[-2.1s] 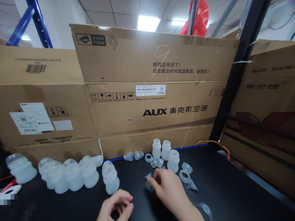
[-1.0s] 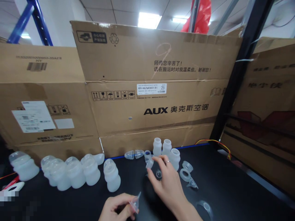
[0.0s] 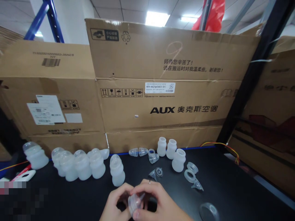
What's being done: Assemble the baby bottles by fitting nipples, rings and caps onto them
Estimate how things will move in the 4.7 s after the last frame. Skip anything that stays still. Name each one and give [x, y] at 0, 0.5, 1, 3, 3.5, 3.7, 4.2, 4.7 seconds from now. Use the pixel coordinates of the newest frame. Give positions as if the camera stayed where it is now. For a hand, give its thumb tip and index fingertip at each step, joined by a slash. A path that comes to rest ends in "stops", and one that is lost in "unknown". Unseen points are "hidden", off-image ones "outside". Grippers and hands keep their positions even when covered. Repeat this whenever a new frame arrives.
clear bottle nipple: [137, 201] [135, 213] [135, 197] hidden hidden [163, 155] [183, 153] [175, 156]
translucent screw ring: [134, 204] [129, 216] [133, 199] hidden hidden [163, 156] [182, 155] [175, 158]
frosted baby bottle: [179, 160] [179, 160] [179, 160] [179, 160] [179, 160] [179, 160] [178, 165] [172, 168]
capped frosted baby bottle: [117, 171] [117, 171] [117, 171] [117, 171] [117, 171] [117, 171] [117, 171] [105, 169]
right hand: outside/[133, 194] outside/[127, 204] [136, 212]/[128, 187] unknown

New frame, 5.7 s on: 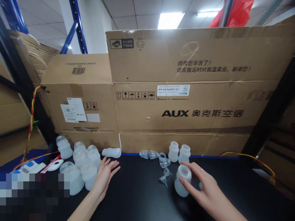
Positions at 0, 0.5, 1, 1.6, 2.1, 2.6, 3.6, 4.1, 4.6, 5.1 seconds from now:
clear bottle nipple: [185, 170] [174, 192] [187, 190] [183, 194] hidden hidden [168, 175] [162, 180] stops
translucent screw ring: [184, 173] [172, 193] [178, 195] [176, 194] [171, 197] [175, 199] [168, 181] [162, 183] stops
frosted baby bottle: [183, 184] [156, 199] [159, 202] [157, 197] [153, 196] [157, 202] [168, 196] [161, 195] stops
frosted baby bottle: [112, 153] [112, 153] [112, 153] [112, 153] [112, 153] [112, 153] [136, 156] [138, 166] [140, 170] [141, 168]
left hand: [115, 161]/[107, 154] [153, 217]/[147, 180] [143, 202]/[157, 214] [152, 208]/[151, 187] [145, 203]/[150, 191] [142, 204]/[151, 192] [139, 162]/[133, 146] [141, 171]/[138, 165] [143, 178]/[141, 167] [143, 177]/[135, 156]
right hand: [182, 177]/[180, 167] [166, 200]/[164, 183] [182, 211]/[166, 184] [166, 199]/[176, 210] [171, 194]/[167, 190] [168, 179]/[176, 197] [171, 189]/[173, 169] [167, 200]/[167, 171] [205, 171]/[204, 166] [203, 168]/[195, 164]

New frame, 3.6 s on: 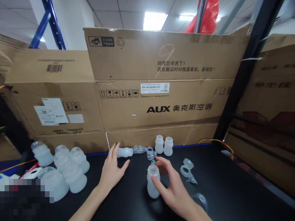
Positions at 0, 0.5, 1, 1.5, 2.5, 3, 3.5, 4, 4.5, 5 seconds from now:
clear bottle nipple: [153, 166] [148, 171] [149, 170] [149, 170] [153, 175] [154, 175] [157, 178] hidden hidden hidden
translucent screw ring: [153, 171] [148, 174] [149, 173] [149, 173] [149, 180] [150, 180] [151, 182] [149, 193] [148, 186] [187, 147]
frosted baby bottle: [153, 184] [147, 185] [148, 184] [148, 184] [140, 188] [141, 189] [141, 190] [140, 206] [139, 196] [179, 153]
clear dome cap: [152, 155] [152, 155] [152, 155] [152, 155] [153, 156] [167, 150] [159, 174] [153, 187] [152, 181] [192, 144]
frosted baby bottle: [123, 152] [125, 162] [128, 165] [128, 163] stops
left hand: [127, 158]/[120, 144] [129, 167]/[127, 161] [131, 173]/[129, 163] [130, 172]/[122, 152] [146, 190]/[148, 178] [146, 191]/[147, 178] [149, 193]/[150, 179] [142, 199]/[146, 189] [150, 193]/[152, 189] [131, 168]/[119, 152]
right hand: [154, 177]/[156, 159] [151, 186]/[151, 162] [185, 158]/[184, 154] [182, 155]/[177, 153] [155, 164]/[151, 154] [164, 154]/[167, 148] [159, 183]/[156, 167] [153, 204]/[149, 181] [149, 196]/[149, 175] [185, 145]/[192, 137]

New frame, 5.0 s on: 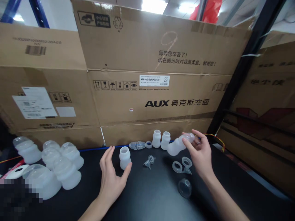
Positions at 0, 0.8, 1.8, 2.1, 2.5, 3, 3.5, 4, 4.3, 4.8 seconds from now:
clear dome cap: [189, 138] [180, 138] stops
frosted baby bottle: [125, 158] [130, 162] [126, 158] stops
translucent screw ring: [177, 166] [177, 166] [172, 162] [162, 162] [153, 193] [141, 189] [140, 196] [144, 201] [145, 195] [142, 183]
clear bottle nipple: [187, 170] [187, 170] [175, 170] [167, 173] [146, 189] [141, 190] [140, 197] [143, 196] [145, 195] [142, 183]
left hand: [128, 163]/[115, 148] [133, 166]/[130, 159] [130, 163]/[125, 153] [133, 173]/[130, 159] [141, 190]/[148, 180] [141, 190]/[144, 182] [142, 200]/[145, 191] [147, 203]/[150, 189] [150, 201]/[149, 185] [140, 186]/[147, 174]
right hand: [182, 139]/[189, 131] [181, 142]/[182, 143] [175, 171]/[175, 169] [164, 172]/[165, 172] [147, 192]/[144, 191] [143, 190]/[138, 176] [141, 196]/[137, 195] [142, 198]/[135, 191] [144, 193]/[137, 189] [142, 181]/[139, 174]

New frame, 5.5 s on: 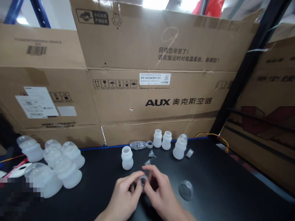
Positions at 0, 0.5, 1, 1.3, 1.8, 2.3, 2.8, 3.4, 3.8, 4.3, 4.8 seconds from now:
frosted baby bottle: [127, 158] [127, 158] [127, 158] [127, 158] [127, 157] [132, 173] [133, 180] [132, 182] [138, 179] [134, 168] [134, 177]
translucent screw ring: [142, 182] [141, 179] [138, 175] [140, 182] [145, 167] [147, 166] [149, 175] [148, 178] [151, 177] [145, 161] [148, 170]
clear bottle nipple: [142, 182] [141, 177] [138, 166] [143, 173] [151, 164] [152, 163] hidden hidden hidden [150, 157] [155, 168]
clear dome cap: [186, 190] [186, 190] [186, 190] [186, 190] [186, 190] [186, 190] [186, 190] [186, 190] [186, 190] [184, 187] [157, 169]
left hand: [142, 179]/[147, 174] [141, 178]/[144, 171] [134, 174]/[133, 166] [135, 177]/[138, 174] [130, 163]/[125, 153] [134, 176]/[136, 173] [135, 175]/[136, 183] [136, 182]/[136, 183] [137, 183]/[140, 170] [136, 173]/[136, 161] [138, 184]/[140, 169]
right hand: [143, 179]/[141, 170] [143, 179]/[144, 168] [149, 178]/[149, 182] [144, 178]/[144, 171] [150, 167]/[148, 160] [151, 167]/[148, 161] [151, 167]/[155, 178] [150, 173]/[154, 182] [151, 171]/[156, 178] [182, 187]/[177, 173] [157, 174]/[155, 167]

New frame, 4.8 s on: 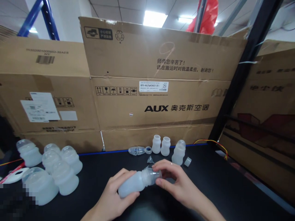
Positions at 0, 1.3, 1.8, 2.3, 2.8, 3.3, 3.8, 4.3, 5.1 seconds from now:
translucent screw ring: [180, 149] [180, 149] [180, 148] [172, 152] [135, 186] [135, 193] [114, 162] [105, 159] [105, 159]
frosted baby bottle: [178, 157] [178, 157] [178, 156] [170, 159] [146, 187] [147, 203] [116, 171] [106, 168] [106, 168]
clear dome cap: [181, 144] [181, 144] [181, 144] [173, 148] [129, 186] [130, 189] [113, 157] [104, 154] [104, 154]
frosted baby bottle: [131, 185] [109, 160] [97, 160] stops
translucent screw ring: [146, 177] [108, 151] [97, 152] stops
clear dome cap: [154, 176] [108, 148] [96, 148] stops
translucent screw ring: [188, 161] [188, 161] [188, 161] [188, 161] [188, 161] [188, 161] [169, 170] [158, 175] [144, 189]
clear bottle nipple: [146, 170] [146, 170] [146, 170] [146, 170] [146, 170] [146, 170] [146, 170] [146, 170] [138, 185]
left hand: [135, 193]/[138, 177] [114, 160]/[108, 155] [110, 158]/[86, 149] [131, 187]/[139, 173] [135, 196]/[134, 176] [136, 208]/[136, 183] [118, 162]/[112, 153] [125, 180]/[137, 174] [134, 190]/[143, 181]
right hand: [155, 182]/[153, 174] [175, 154]/[179, 146] [173, 153]/[179, 152] [164, 158]/[168, 157] [150, 197]/[142, 179] outside/[140, 195] [165, 161]/[162, 157] [162, 173]/[155, 161] [147, 193]/[139, 189]

